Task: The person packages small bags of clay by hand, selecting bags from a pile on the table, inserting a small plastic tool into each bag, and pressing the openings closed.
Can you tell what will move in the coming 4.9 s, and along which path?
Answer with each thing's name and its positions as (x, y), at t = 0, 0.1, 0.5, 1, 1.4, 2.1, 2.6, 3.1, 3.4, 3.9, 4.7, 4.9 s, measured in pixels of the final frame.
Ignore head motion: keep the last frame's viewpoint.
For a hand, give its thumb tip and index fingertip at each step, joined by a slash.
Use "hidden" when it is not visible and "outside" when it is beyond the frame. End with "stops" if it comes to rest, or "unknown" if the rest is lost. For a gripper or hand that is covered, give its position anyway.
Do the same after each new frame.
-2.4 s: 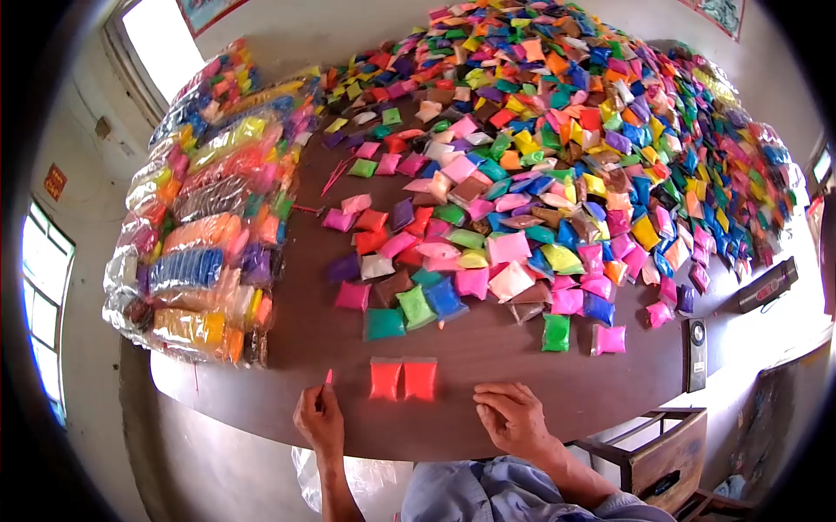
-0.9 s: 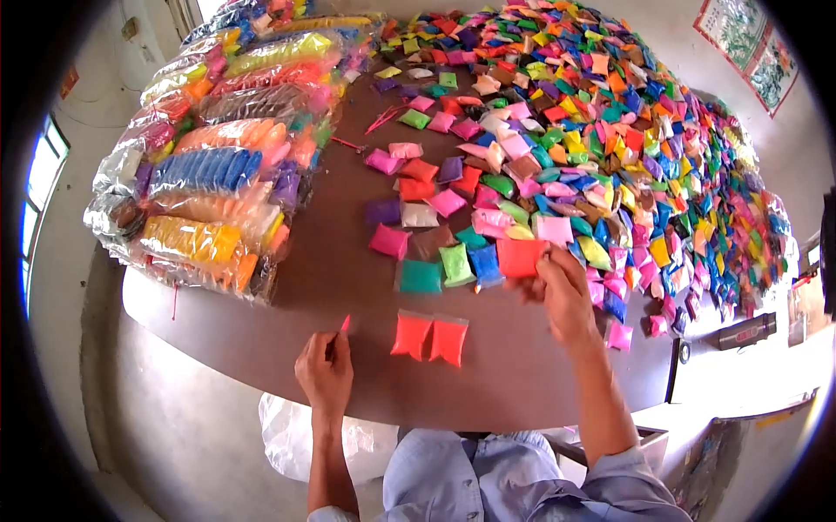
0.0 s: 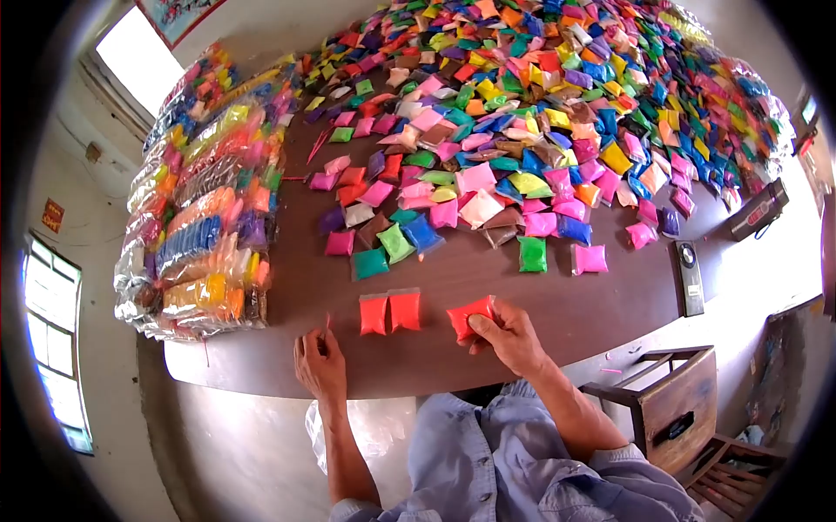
red clay bag: (470, 317) (471, 317) (484, 317) (545, 326) (545, 345) stops
pink plastic clay knife: (328, 324) (329, 326) (323, 324) (452, 347) (478, 345) (522, 340) (528, 350) (526, 344) (548, 342) (543, 347) (535, 356) (521, 330)
left hand: (326, 332)/(322, 333) (327, 334)/(321, 333) (324, 335)/(321, 330) (453, 355)/(451, 352) (539, 343)/(536, 345) (521, 340)/(515, 344) (540, 346)/(533, 352) (534, 341)/(527, 347) (552, 340)/(543, 342) (544, 346)/(537, 347) (544, 355)/(536, 360) (523, 334)/(515, 340)
right hand: (475, 317)/(464, 318) (477, 316)/(465, 317) (499, 310)/(479, 311) (559, 327)/(556, 326) (555, 350)/(560, 346) (563, 349)/(559, 338) (559, 351)/(559, 345) (558, 352)/(565, 345) (555, 354)/(566, 350) (555, 353)/(566, 351) (568, 346)/(566, 345) (568, 346)/(565, 344)

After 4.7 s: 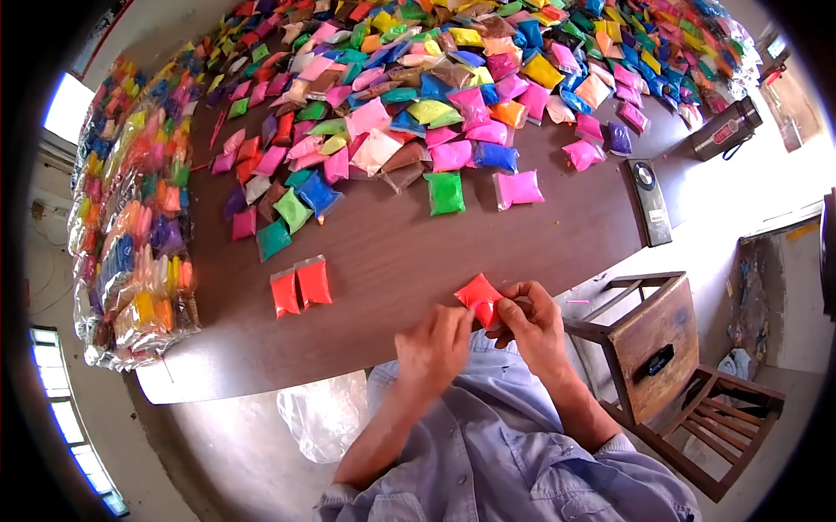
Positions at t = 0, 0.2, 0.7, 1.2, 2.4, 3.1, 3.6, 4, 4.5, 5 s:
red clay bag: (479, 298) (480, 300) (486, 295) (484, 295) (455, 298) (458, 298) (448, 315) (446, 309) (440, 293) (443, 290)
pink plastic clay knife: (470, 311) (450, 283) (463, 292) (487, 313) (390, 306) stops
left hand: (473, 313)/(464, 321) (445, 291)/(434, 300) (454, 300)/(445, 310) (482, 316)/(473, 322) (454, 319)/(451, 306) (442, 304)/(442, 307) (437, 295)/(430, 303) (434, 289)/(430, 297) (441, 291)/(436, 294) (444, 294)/(441, 296)
right hand: (503, 299)/(502, 296) (504, 298)/(501, 295) (509, 292)/(505, 293) (509, 294)/(504, 292) (461, 311)/(457, 300) (464, 301)/(459, 291) (459, 300)/(456, 287) (455, 288)/(453, 279) stops

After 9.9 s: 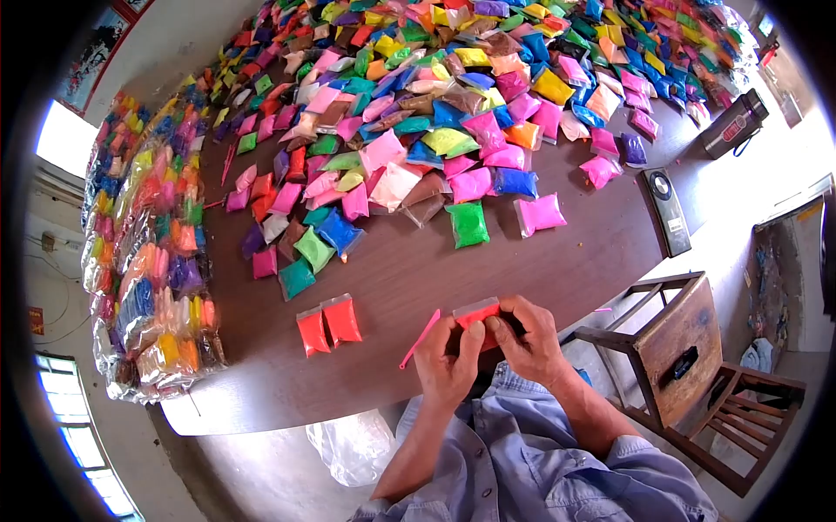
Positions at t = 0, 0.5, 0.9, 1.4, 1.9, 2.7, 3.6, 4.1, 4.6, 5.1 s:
red clay bag: (477, 317) (479, 327) (481, 335) (481, 342) (475, 320) (477, 306) (480, 317) (472, 309) (476, 310) (481, 311)
left hand: (479, 324)/(468, 333) (476, 324)/(468, 335) (470, 325)/(469, 324) (473, 326)/(469, 325) (480, 325)/(473, 326) (474, 326)/(470, 319) (478, 336)/(470, 332) (464, 328)/(455, 317) (471, 319)/(469, 311) (468, 315)/(467, 311)

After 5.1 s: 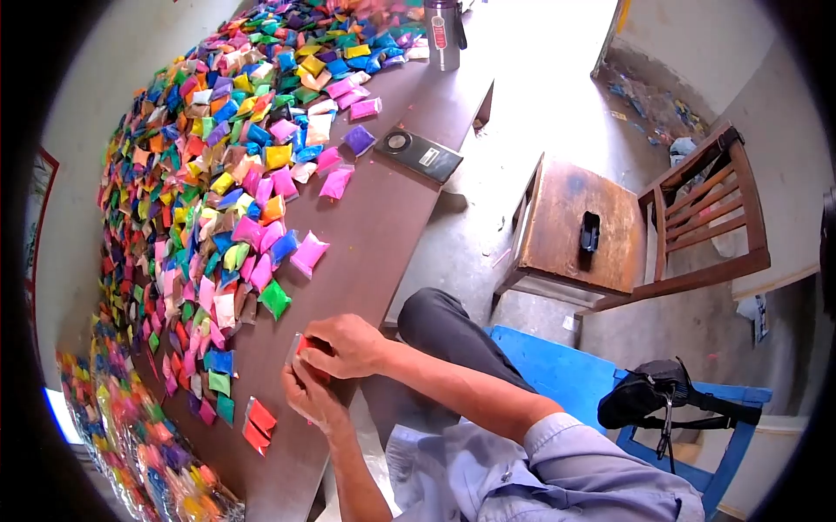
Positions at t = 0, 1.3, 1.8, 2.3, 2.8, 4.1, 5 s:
red clay bag: (299, 350) (286, 358) (305, 356) (308, 344) (313, 340) (314, 358) (321, 367)
left hand: (295, 358)/(304, 356) (289, 367)/(307, 353) (301, 362)/(310, 363) (312, 362)/(316, 366) (319, 361)/(316, 353) (308, 359)/(315, 370) (307, 361)/(313, 363)
right hand: (309, 350)/(316, 345) (299, 370)/(302, 360) (312, 361)/(319, 353) (316, 348)/(313, 333) (321, 347)/(317, 329) (318, 350)/(319, 345) (320, 351)/(318, 348)

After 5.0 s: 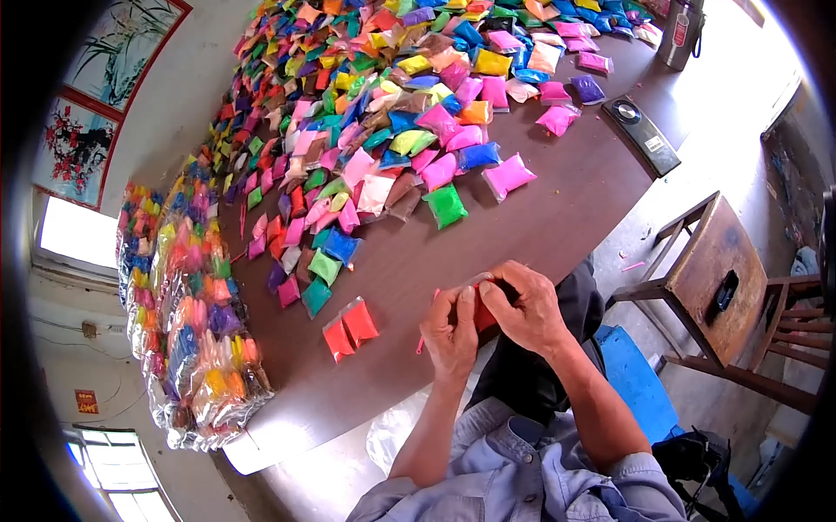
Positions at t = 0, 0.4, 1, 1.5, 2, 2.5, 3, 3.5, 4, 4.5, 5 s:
red clay bag: (481, 304) (483, 309) (477, 297) (478, 285) (474, 283) (475, 274) (476, 271) (478, 270) (475, 276) (475, 284) (476, 293)
left hand: (468, 291)/(471, 295) (467, 290)/(470, 296) (474, 291)/(471, 305) (475, 291)/(477, 296) (469, 291)/(470, 288) (475, 291)/(467, 277) (475, 290)/(464, 277) (473, 288)/(466, 281) (472, 289)/(468, 281) (471, 289)/(471, 284) (462, 290)/(471, 294)
right hand: (490, 288)/(487, 282) (490, 284)/(491, 280) (491, 276)/(493, 276) (491, 275)/(498, 282) (488, 279)/(495, 281) (486, 283)/(493, 269) (491, 280)/(493, 264) (491, 281)/(494, 265) (489, 286)/(491, 269) (491, 288)/(491, 276) (491, 288)/(492, 281)

